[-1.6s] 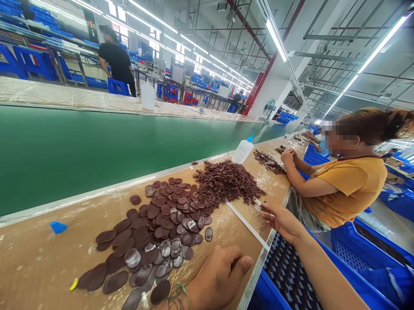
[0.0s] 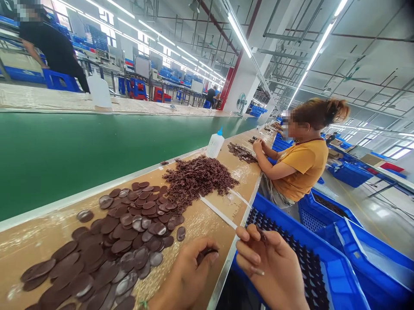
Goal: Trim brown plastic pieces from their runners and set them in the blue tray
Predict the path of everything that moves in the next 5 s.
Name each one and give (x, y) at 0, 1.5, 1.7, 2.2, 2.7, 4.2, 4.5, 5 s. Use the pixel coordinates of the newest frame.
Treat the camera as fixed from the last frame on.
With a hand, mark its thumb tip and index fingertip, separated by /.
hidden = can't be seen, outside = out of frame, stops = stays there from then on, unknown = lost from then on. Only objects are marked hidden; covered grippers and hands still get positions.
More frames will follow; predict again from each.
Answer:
small brown molded plastic piece: (262, 236) (229, 252) (222, 249) (211, 248) stops
brown oval plastic disc: (206, 253) (210, 242) (211, 239) (204, 241) (204, 240) (204, 244) (204, 247) (203, 249)
left hand: (217, 254)/(220, 254) (217, 242)/(206, 245) (216, 243)/(210, 244) (210, 245)/(207, 248) (207, 247)/(205, 249) (207, 252)/(211, 251) (208, 255)/(214, 251) (208, 256)/(214, 251)
right hand: (263, 232)/(259, 241) (230, 253)/(226, 250) (223, 252)/(220, 242) (212, 249)/(209, 240) (208, 248)/(207, 243) (211, 246)/(208, 242) stops

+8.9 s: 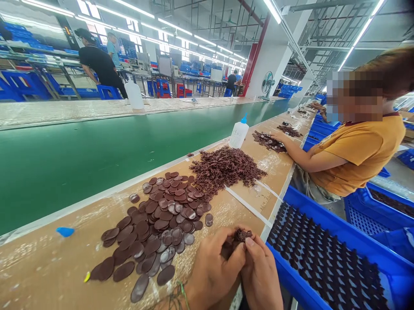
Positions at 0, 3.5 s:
left hand: (240, 245)/(244, 235) (233, 239)/(229, 236)
right hand: (245, 237)/(240, 229) (363, 237)/(356, 240)

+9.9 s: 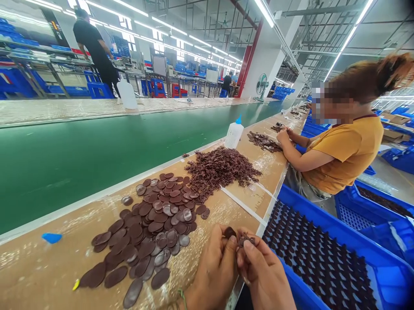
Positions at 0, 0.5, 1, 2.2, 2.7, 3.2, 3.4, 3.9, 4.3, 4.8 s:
small brown molded plastic piece: (246, 241) (235, 240) (234, 240) (238, 247) (237, 244) (237, 247) (237, 247) (238, 245) (238, 249) (239, 245)
brown oval plastic disc: (230, 232) (227, 237) (228, 240) (232, 248) (231, 245) (231, 248) (231, 248) (232, 246) (232, 250) (233, 246)
left hand: (235, 237)/(236, 242) (231, 244)/(232, 248) (229, 246)/(230, 248) (231, 255)/(235, 250) unknown
right hand: (245, 242)/(239, 234) (234, 243)/(230, 236) (232, 243)/(229, 236) (236, 246)/(230, 246) (238, 250)/(233, 255) (238, 248)/(232, 247) (238, 248)/(233, 246) stops

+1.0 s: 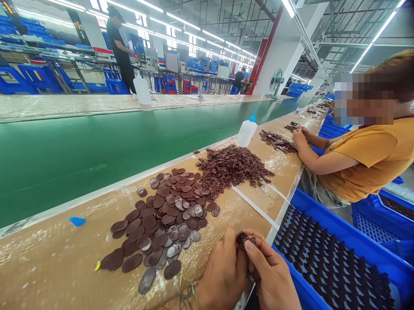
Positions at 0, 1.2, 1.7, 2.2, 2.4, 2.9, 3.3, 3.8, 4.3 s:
small brown molded plastic piece: (247, 239) (251, 246) (250, 244) (250, 247) (250, 246) (252, 245) (252, 249) (252, 245) (257, 249)
brown oval plastic disc: (241, 239) (245, 247) (244, 244) (244, 246) (244, 246) (246, 245) (245, 249) (246, 245) (250, 250)
left hand: (242, 244)/(241, 246) (243, 254)/(247, 249) unknown
right hand: (246, 242)/(241, 234) (250, 246)/(243, 245) (252, 250)/(245, 254) (252, 248)/(245, 247) (252, 249)/(246, 245) (251, 249)/(245, 245) (251, 249)/(244, 243) (252, 248)/(246, 243) (260, 249)/(253, 246)

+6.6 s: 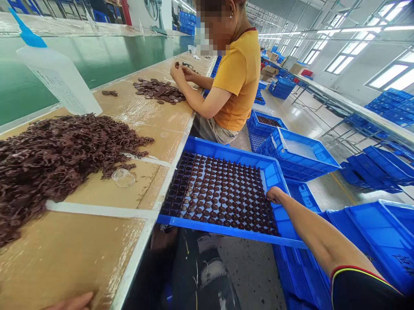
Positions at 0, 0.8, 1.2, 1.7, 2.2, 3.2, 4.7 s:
small brown molded plastic piece: hidden hidden (129, 152) (136, 174) outside (118, 175) outside

